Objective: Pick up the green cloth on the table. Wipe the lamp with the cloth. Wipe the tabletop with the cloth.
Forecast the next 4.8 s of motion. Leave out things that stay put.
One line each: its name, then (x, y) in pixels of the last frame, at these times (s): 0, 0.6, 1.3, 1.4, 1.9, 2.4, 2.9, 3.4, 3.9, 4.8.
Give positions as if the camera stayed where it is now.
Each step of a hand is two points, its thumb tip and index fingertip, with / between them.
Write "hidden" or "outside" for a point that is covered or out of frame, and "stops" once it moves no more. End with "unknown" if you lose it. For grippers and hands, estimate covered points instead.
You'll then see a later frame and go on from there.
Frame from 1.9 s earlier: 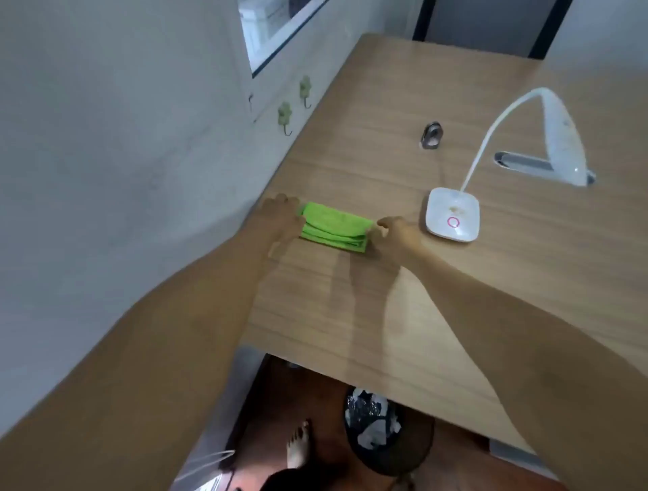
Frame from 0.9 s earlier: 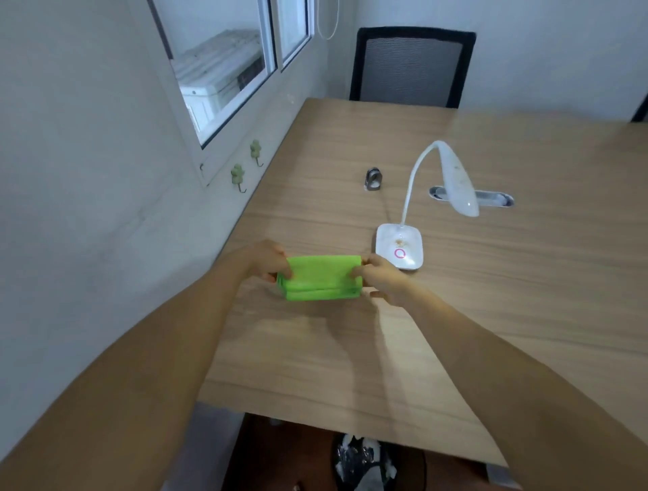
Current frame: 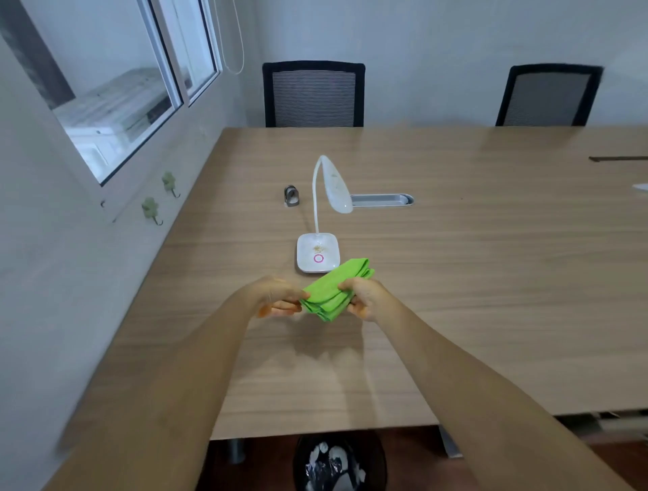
green folded cloth: (335, 289) (376, 163) (354, 199) (358, 213) (339, 173) (356, 212) (350, 208) (344, 272) (322, 244) (312, 252)
left hand: (309, 297)/(305, 296) (312, 145)/(307, 155) (328, 159)/(326, 161) (328, 159)/(325, 161) (327, 162)/(326, 160) (325, 160)/(324, 159) (327, 159)/(326, 160) (311, 163)/(309, 167) (266, 298)/(258, 281) (265, 299)/(257, 284)
right hand: (336, 291)/(336, 279) (387, 166)/(371, 145) (385, 208)/(359, 199) (391, 216)/(365, 213) (369, 181)/(346, 172) (387, 219)/(363, 213) (379, 221)/(359, 211) (366, 272)/(349, 274) (341, 252)/(327, 248) (328, 263)/(316, 258)

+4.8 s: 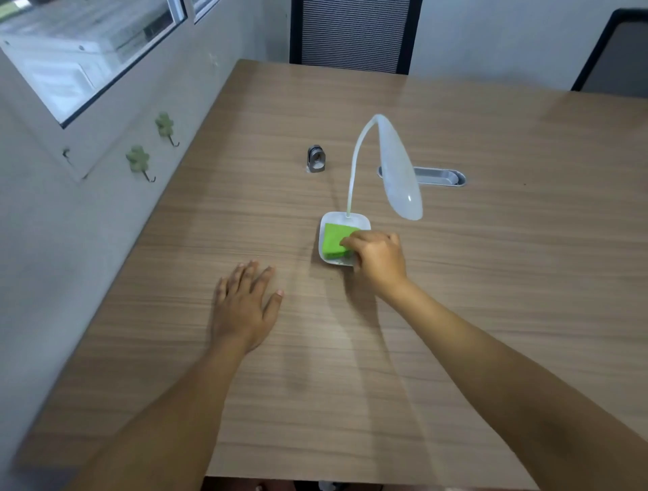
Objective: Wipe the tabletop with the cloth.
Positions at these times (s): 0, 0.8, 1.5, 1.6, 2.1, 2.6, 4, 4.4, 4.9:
green folded cloth: (341, 242) (345, 261) (372, 226) (367, 221) (376, 228) (374, 213) (313, 231) (334, 229) (280, 234)
left hand: (277, 293)/(268, 270) (278, 293)/(269, 270) (278, 293)/(269, 269) (278, 293)/(268, 270) (278, 293)/(268, 270) (277, 293)/(268, 270) (277, 293)/(269, 272) (277, 295)/(269, 272) (254, 302)/(246, 284)
right hand: (359, 259)/(345, 248) (370, 273)/(352, 264) (394, 241)/(377, 231) (388, 235)/(373, 224) (393, 247)/(382, 235) (392, 225)/(383, 211) (319, 237)/(318, 235) (343, 277)/(343, 258) (300, 244)/(285, 241)

